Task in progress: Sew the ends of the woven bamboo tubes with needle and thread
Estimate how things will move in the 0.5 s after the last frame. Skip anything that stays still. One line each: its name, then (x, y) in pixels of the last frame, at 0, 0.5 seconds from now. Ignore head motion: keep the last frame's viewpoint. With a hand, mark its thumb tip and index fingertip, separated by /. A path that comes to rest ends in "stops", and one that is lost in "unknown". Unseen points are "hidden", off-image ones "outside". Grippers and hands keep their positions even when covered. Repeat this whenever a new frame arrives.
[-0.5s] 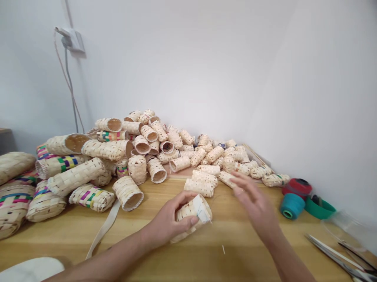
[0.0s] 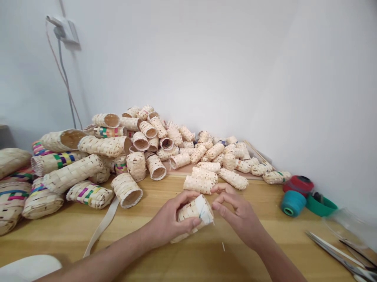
right hand: (214, 202)/(216, 213) (220, 192)/(220, 200)

